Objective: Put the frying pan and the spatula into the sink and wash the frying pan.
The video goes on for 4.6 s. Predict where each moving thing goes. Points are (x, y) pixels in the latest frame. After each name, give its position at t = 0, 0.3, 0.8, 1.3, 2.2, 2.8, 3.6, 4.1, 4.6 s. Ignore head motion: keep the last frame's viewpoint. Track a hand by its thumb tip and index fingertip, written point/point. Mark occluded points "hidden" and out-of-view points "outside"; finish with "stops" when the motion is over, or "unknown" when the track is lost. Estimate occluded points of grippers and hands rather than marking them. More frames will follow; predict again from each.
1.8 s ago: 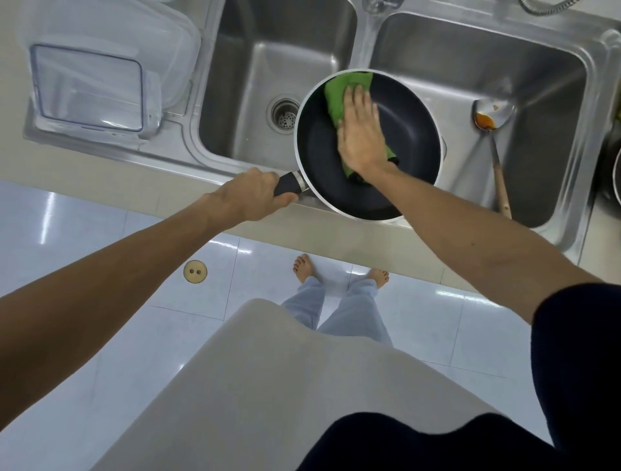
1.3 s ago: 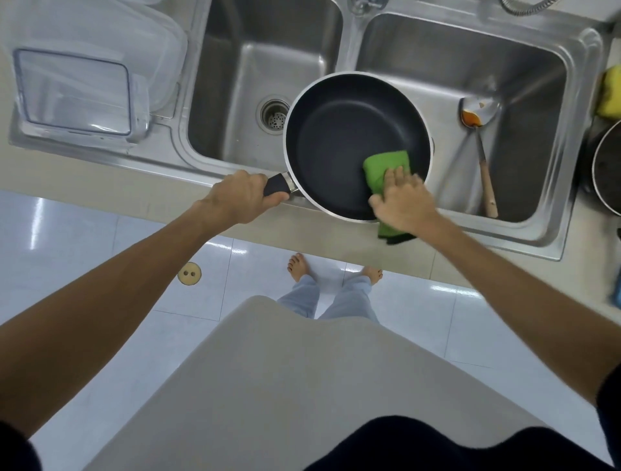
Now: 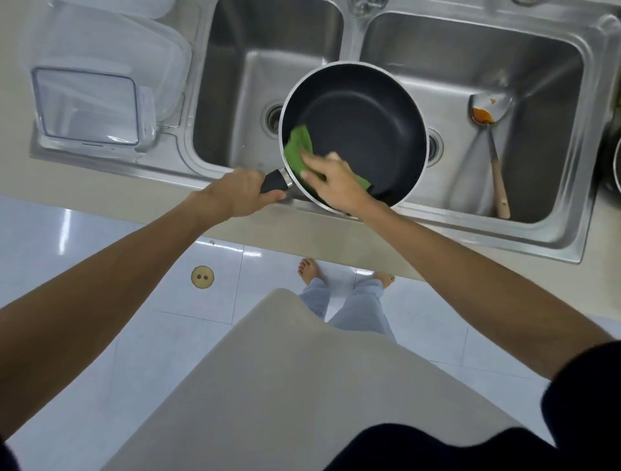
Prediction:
large black frying pan: (353, 138) (354, 141) (360, 136) (450, 125) (574, 139) (569, 140) outside outside outside
green cloth mitt: (303, 155) (322, 130) (366, 103) (583, 213) (575, 268) (575, 268) (575, 268) hidden hidden
left hand: (284, 189)/(257, 193) (281, 193)/(259, 196) (290, 197)/(266, 207) (366, 205)/(344, 216) (484, 240)/(487, 265) (522, 320)/(478, 312) outside outside outside
right hand: (305, 175)/(298, 152) (323, 149)/(319, 129) (366, 111)/(375, 95) (597, 213)/(610, 204) (501, 231)/(489, 250) (524, 235)/(521, 235) outside outside outside

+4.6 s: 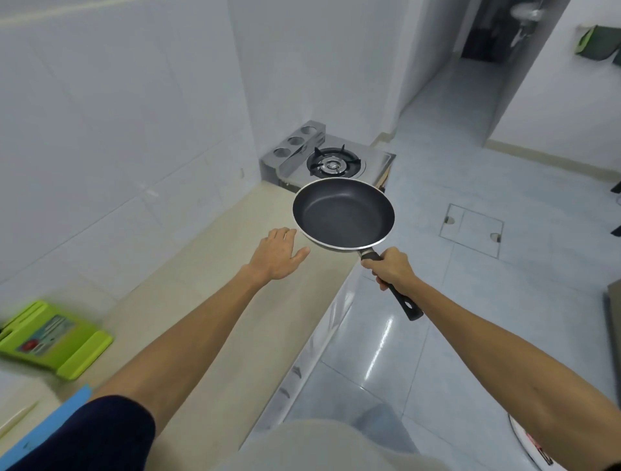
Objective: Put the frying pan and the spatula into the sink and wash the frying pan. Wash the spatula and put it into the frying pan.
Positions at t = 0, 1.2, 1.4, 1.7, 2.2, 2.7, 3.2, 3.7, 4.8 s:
large black frying pan: (343, 214) (348, 136) (342, 137) (339, 141) (336, 145) (337, 147) (340, 144) (340, 144) hidden
left hand: (305, 248)/(290, 233) (349, 156)/(330, 155) (350, 159)/(330, 158) (356, 157)/(335, 157) (359, 162)/(338, 163) (360, 163)/(339, 164) (359, 162)/(338, 163) (334, 155)/(311, 157) (154, 405)/(95, 443)
right hand: (367, 262)/(376, 270) (376, 153)/(383, 157) (370, 153)/(376, 158) (368, 153)/(374, 160) (367, 157)/(371, 165) (368, 160)/(373, 164) (368, 147)/(373, 150) (340, 140)/(332, 137) (155, 356)/(141, 341)

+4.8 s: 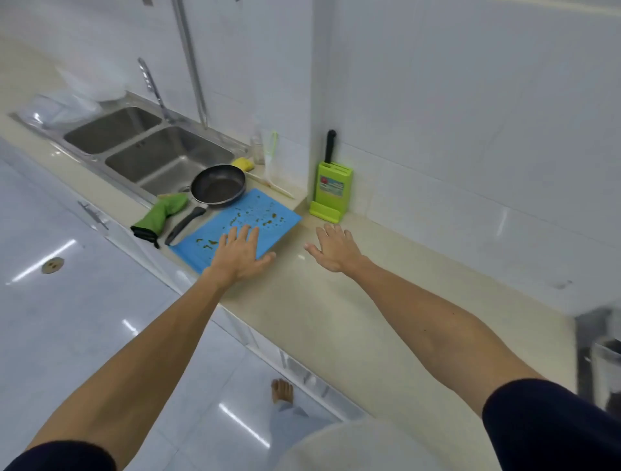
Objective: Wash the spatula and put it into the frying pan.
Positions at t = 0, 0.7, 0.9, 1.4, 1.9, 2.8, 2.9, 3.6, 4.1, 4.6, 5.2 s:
metal spatula with wooden handle: hidden (196, 191) (196, 191) (196, 191) (196, 191) (189, 182) (184, 178) (157, 149) (159, 132) stops
left hand: (272, 252)/(255, 227) (131, 189)/(119, 175) (100, 182)/(91, 167) (93, 183)/(91, 169) (122, 183)/(128, 176) (118, 175)/(128, 172) (118, 168)/(128, 164) (149, 108)/(158, 98) (146, 115)/(152, 106) (137, 121)/(137, 132) (148, 121)/(148, 132)
right hand: (307, 244)/(321, 234) (171, 187)/(187, 182) (144, 183)/(161, 180) (149, 180)/(155, 181) (181, 186)/(179, 191) (176, 187)/(173, 183) (170, 182)/(170, 180) (141, 151)/(140, 149) (146, 133)/(142, 130) (146, 128)/(146, 129) (148, 127)/(148, 128)

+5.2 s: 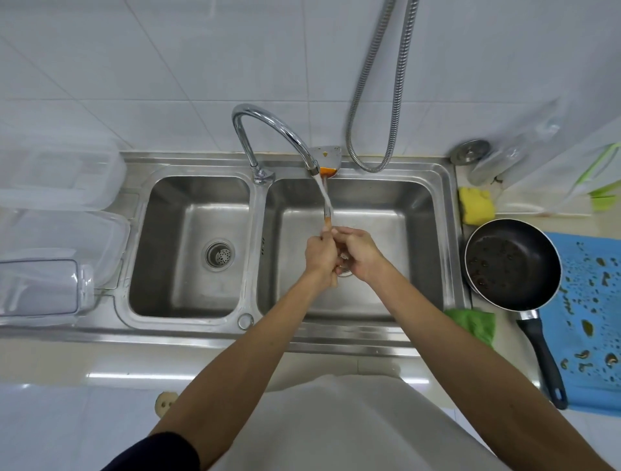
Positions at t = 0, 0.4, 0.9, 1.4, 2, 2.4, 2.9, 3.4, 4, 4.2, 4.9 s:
metal spatula with wooden handle: (328, 216) (328, 211) (328, 234) (317, 250) (316, 245) (316, 238) (319, 238) (307, 238) (301, 229) (297, 231) (286, 242)
yellow sponge: (476, 205) (476, 205) (466, 195) (370, 218) (310, 227) (308, 222) (321, 213) (312, 220) (325, 184) (331, 185) (315, 191)
left hand: (328, 224)/(343, 244) (325, 233)/(332, 242) (320, 253)/(326, 263) (305, 273)/(312, 282) (310, 256)/(316, 269) (312, 243)/(317, 258) (312, 260)/(310, 254) (305, 240)/(300, 253) (294, 239)/(295, 247) (289, 236)/(289, 250) (279, 247)/(278, 257)
right hand: (331, 235)/(324, 233) (450, 190)/(469, 189) (461, 206)/(482, 196) (373, 229)/(376, 210) (319, 233)/(316, 219) (323, 226)/(312, 215) (327, 220)/(320, 205) (318, 232)/(308, 218) (333, 197)/(322, 179) (335, 194)/(327, 179) (324, 199)/(314, 189)

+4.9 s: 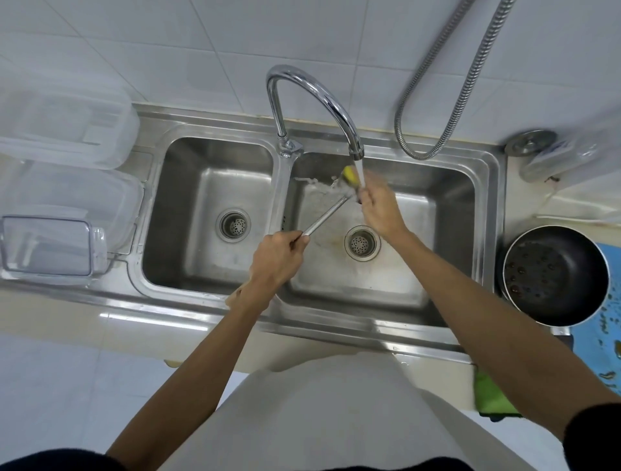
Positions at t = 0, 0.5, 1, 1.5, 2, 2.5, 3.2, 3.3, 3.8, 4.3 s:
metal spatula with wooden handle: (312, 228) (318, 230) (329, 235) (334, 243) (334, 243) (344, 242) (355, 235) (357, 233) (357, 223) (363, 227)
yellow sponge: (351, 176) (346, 185) (380, 167) (358, 182) hidden hidden (514, 206) stops
left hand: (305, 234)/(303, 244) (309, 236)/(310, 250) (333, 244)/(323, 239) (326, 252)/(326, 257) (326, 251)/(325, 253) (335, 253)/(331, 256) (347, 248)/(355, 259) (350, 245)/(357, 255) (327, 195)/(327, 210) (288, 152)/(294, 157)
right hand: (360, 185)/(348, 172) (362, 198)/(346, 179) (396, 187)/(386, 158) (364, 199)/(361, 187) (365, 201)/(366, 190) (445, 202)/(448, 201) (438, 196)/(438, 197) (386, 215)/(383, 217) (362, 198)/(358, 192) (363, 204)/(359, 201)

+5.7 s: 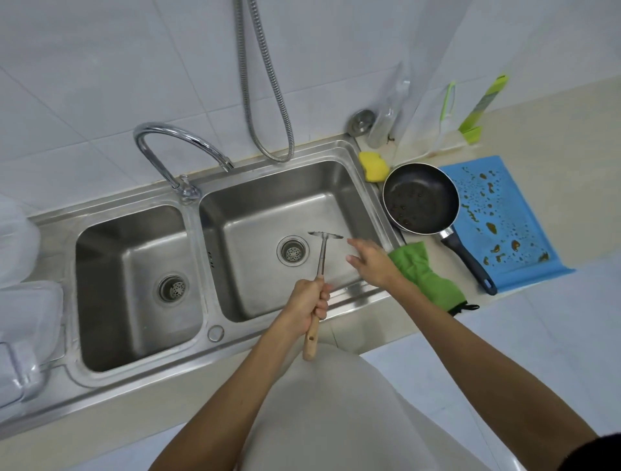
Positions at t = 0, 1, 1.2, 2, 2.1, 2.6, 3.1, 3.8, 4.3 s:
green cloth mitt: (429, 280) (407, 265) (380, 240) (298, 259) (303, 247) (293, 255) (301, 246) (291, 261) (282, 258)
metal spatula with wooden handle: (320, 275) (333, 286) (333, 286) (288, 272) (288, 270) (282, 276) (281, 275) (274, 291) (265, 300)
left hand: (321, 278)/(332, 291) (331, 284)/(340, 295) (329, 288)/(340, 300) (283, 275)/(295, 279) (284, 279)/(295, 286) (282, 279)/(294, 286) (285, 282)/(284, 288) (278, 309)/(279, 309) (263, 309)/(271, 315)
right hand: (348, 258)/(350, 243) (421, 275)/(415, 257) (396, 247)/(395, 229) (308, 278)/(286, 258) (313, 259)/(293, 237) (304, 276)/(288, 250) (306, 259)/(293, 237) (293, 275)/(280, 258) (283, 280)/(272, 259)

